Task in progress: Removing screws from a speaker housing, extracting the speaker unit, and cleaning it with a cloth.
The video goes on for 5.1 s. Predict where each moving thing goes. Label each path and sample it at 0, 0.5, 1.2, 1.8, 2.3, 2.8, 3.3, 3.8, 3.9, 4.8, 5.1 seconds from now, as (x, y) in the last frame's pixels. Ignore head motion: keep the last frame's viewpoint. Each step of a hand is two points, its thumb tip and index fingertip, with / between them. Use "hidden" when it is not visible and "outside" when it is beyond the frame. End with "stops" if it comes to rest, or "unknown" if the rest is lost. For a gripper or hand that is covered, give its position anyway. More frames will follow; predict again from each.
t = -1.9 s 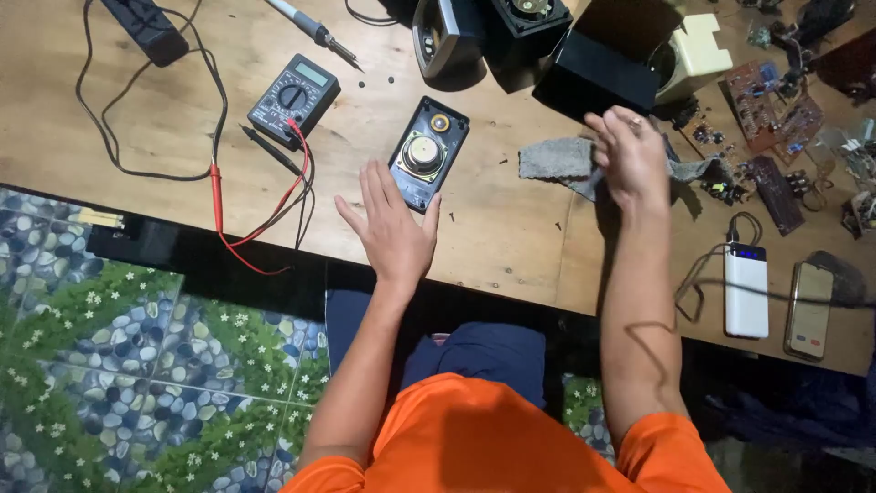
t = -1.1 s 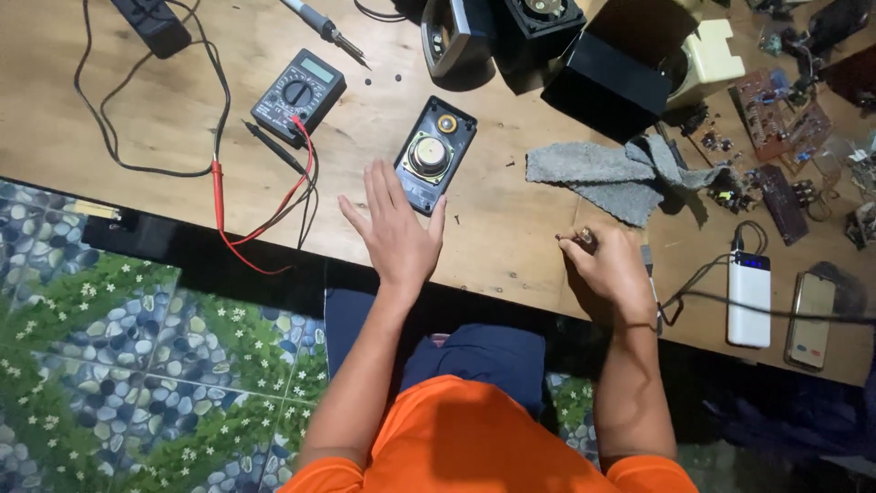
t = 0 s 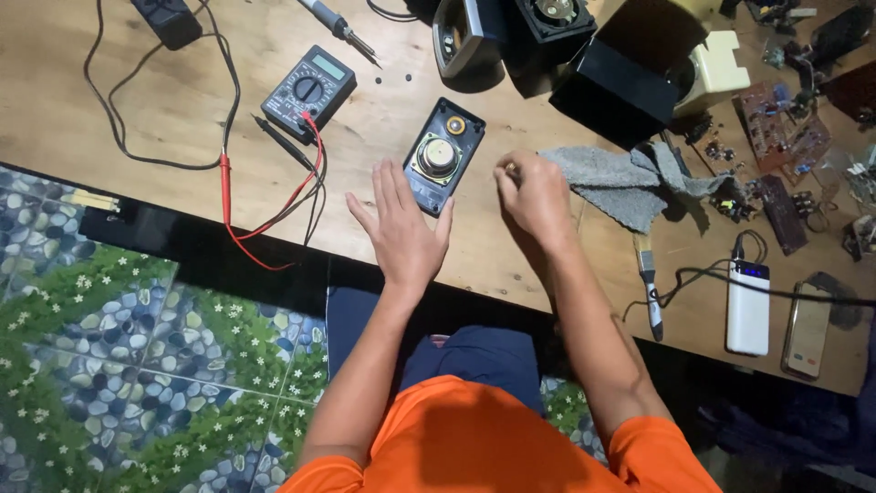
black speaker housing panel with driver: (442, 155) (450, 173) (456, 203) (455, 202) (456, 201) (456, 200) (455, 200) (452, 194) (454, 194) (449, 186) (449, 187)
small screwdriver: (512, 168) (511, 162) (523, 190) (509, 165) (501, 162) (501, 163) (494, 159) (476, 159) (475, 145) (487, 104) (482, 120)
left hand: (453, 199)/(397, 165) (466, 263)/(418, 203) (473, 264)/(441, 180) (478, 259)/(455, 192) (476, 256)/(454, 191) (477, 256)/(455, 190) (476, 255)/(454, 189) (474, 251)/(449, 179) (473, 252)/(450, 179) (466, 241)/(437, 169) (466, 242)/(437, 169)
right hand: (497, 174)/(499, 169) (496, 171)/(493, 153) (510, 201)/(502, 182) (501, 158)/(508, 138) (492, 154)/(499, 134) (490, 159)/(497, 147) (500, 150)/(505, 144) (485, 150)/(482, 142) (475, 144)/(480, 131) (471, 124)/(494, 103) (473, 132)/(478, 110)

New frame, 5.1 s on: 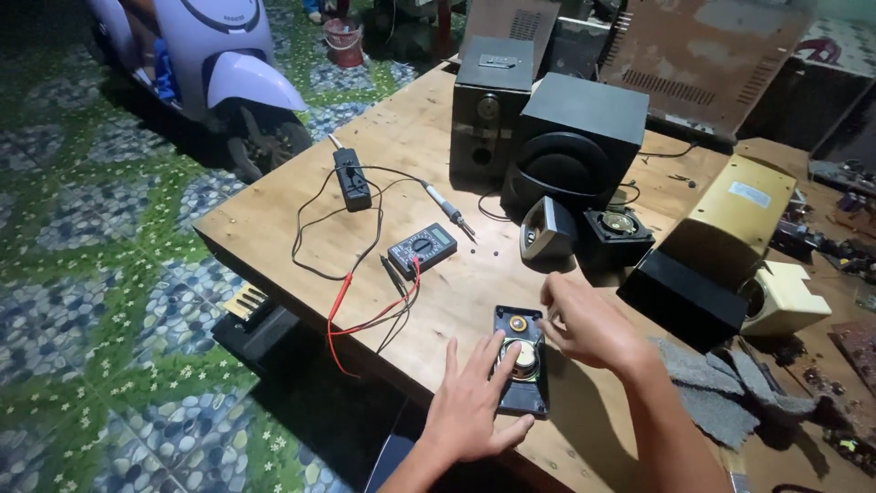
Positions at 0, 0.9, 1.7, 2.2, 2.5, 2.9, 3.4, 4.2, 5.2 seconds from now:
small screwdriver: (556, 312) (562, 298) (555, 311) (547, 324) (545, 323) (591, 309) (588, 304) (534, 349) (530, 330)
right hand: (547, 320)/(554, 304) (548, 303)/(575, 301) (551, 311)/(563, 302) (547, 329)/(551, 312) (551, 332)/(549, 310) (590, 314)/(593, 297) (570, 319)/(578, 308) (538, 361)/(544, 359) (533, 340)/(543, 336)

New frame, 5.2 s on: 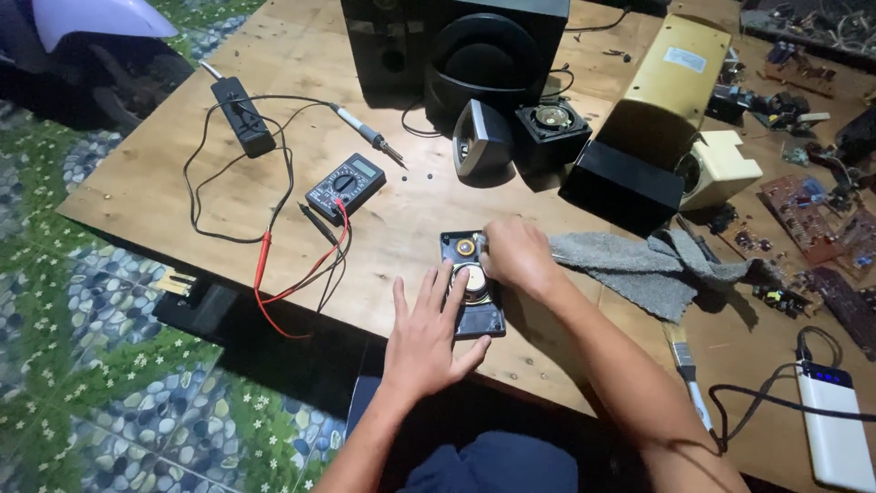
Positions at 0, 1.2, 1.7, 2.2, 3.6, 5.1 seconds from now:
small screwdriver: (483, 246) (502, 233) (503, 249) (510, 256) (497, 267) (501, 258)
left hand: (487, 341)/(466, 270) (475, 358)/(427, 238) (484, 349)/(434, 242) (485, 345)/(435, 240) unknown
right hand: (487, 255)/(496, 250) (498, 236)/(501, 222) (499, 244)/(508, 217) (511, 248)/(520, 228) (497, 264)/(492, 250) (503, 252)/(512, 238)

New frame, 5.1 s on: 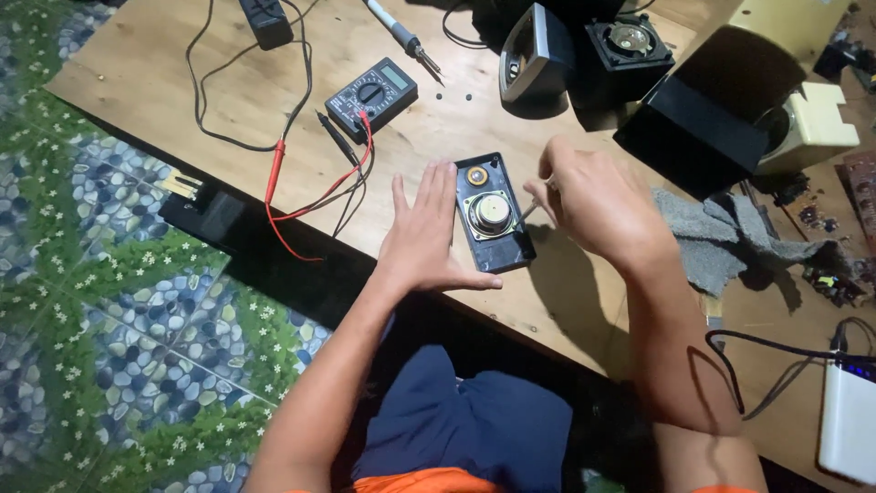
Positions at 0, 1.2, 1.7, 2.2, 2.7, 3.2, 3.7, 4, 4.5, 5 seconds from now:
small screwdriver: (539, 197) (539, 197) (536, 201) (547, 175) (545, 176) (571, 159) (569, 185) (569, 188) (549, 175) (511, 173)
tiny speaker mounting screw: hidden hidden hidden (518, 192) (517, 189) (533, 175) (539, 188) (534, 180) hidden hidden
right hand: (542, 190)/(555, 176) (538, 199)/(548, 177) (537, 209)/(539, 184) (550, 179)/(556, 161) (556, 184)/(553, 167) (579, 165)/(583, 148) (578, 192)/(588, 180) (582, 193)/(573, 185) (564, 190)/(554, 173) (503, 182)/(499, 167)

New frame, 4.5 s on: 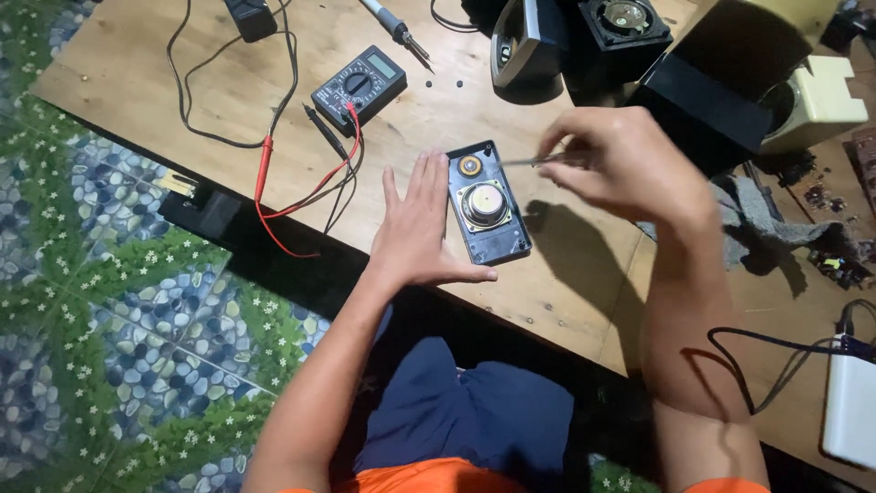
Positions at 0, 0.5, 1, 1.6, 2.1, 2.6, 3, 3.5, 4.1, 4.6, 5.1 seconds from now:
small screwdriver: (541, 160) (501, 160) (500, 142) (480, 150) (484, 152) (489, 151) (486, 157) (490, 163) (495, 151) (479, 159) (475, 168)
right hand: (557, 175)/(546, 158) (493, 169)/(489, 153) (487, 143)/(493, 114) (472, 160)/(472, 129) (469, 160)/(476, 131) (468, 155)/(485, 129) (466, 159)/(491, 143) (475, 161)/(490, 152) (474, 142)/(493, 141) (466, 154)/(480, 148) (462, 165)/(475, 154)

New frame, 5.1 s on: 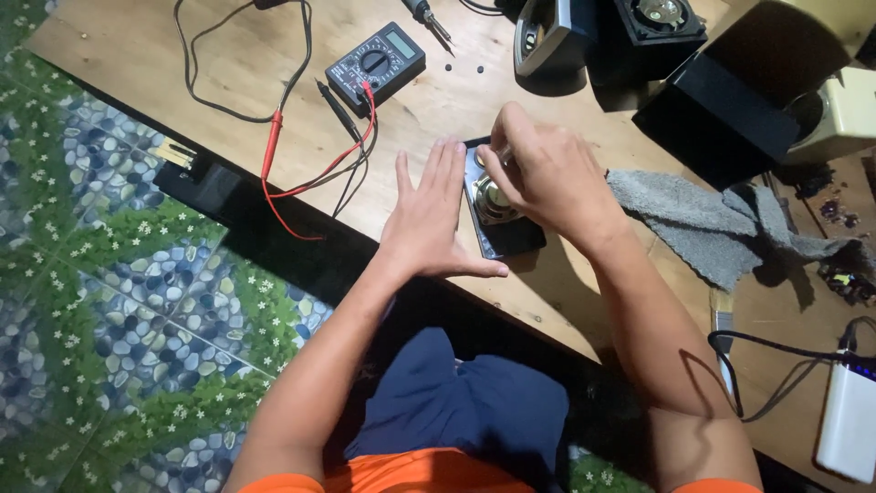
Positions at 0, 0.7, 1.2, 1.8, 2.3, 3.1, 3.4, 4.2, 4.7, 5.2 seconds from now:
small screwdriver: (502, 156) (499, 152) (508, 149) (509, 151) (508, 149) (492, 158) (501, 156) (513, 140) (511, 142) (504, 146)
right hand: (489, 152)/(503, 142) (489, 151)/(505, 132) (494, 152)/(511, 138) (497, 145)/(516, 140) (494, 145)/(519, 128) (488, 166)/(495, 138) (479, 151)/(504, 129) (487, 135)/(529, 119) (492, 143)/(519, 129) (494, 153)/(503, 125)

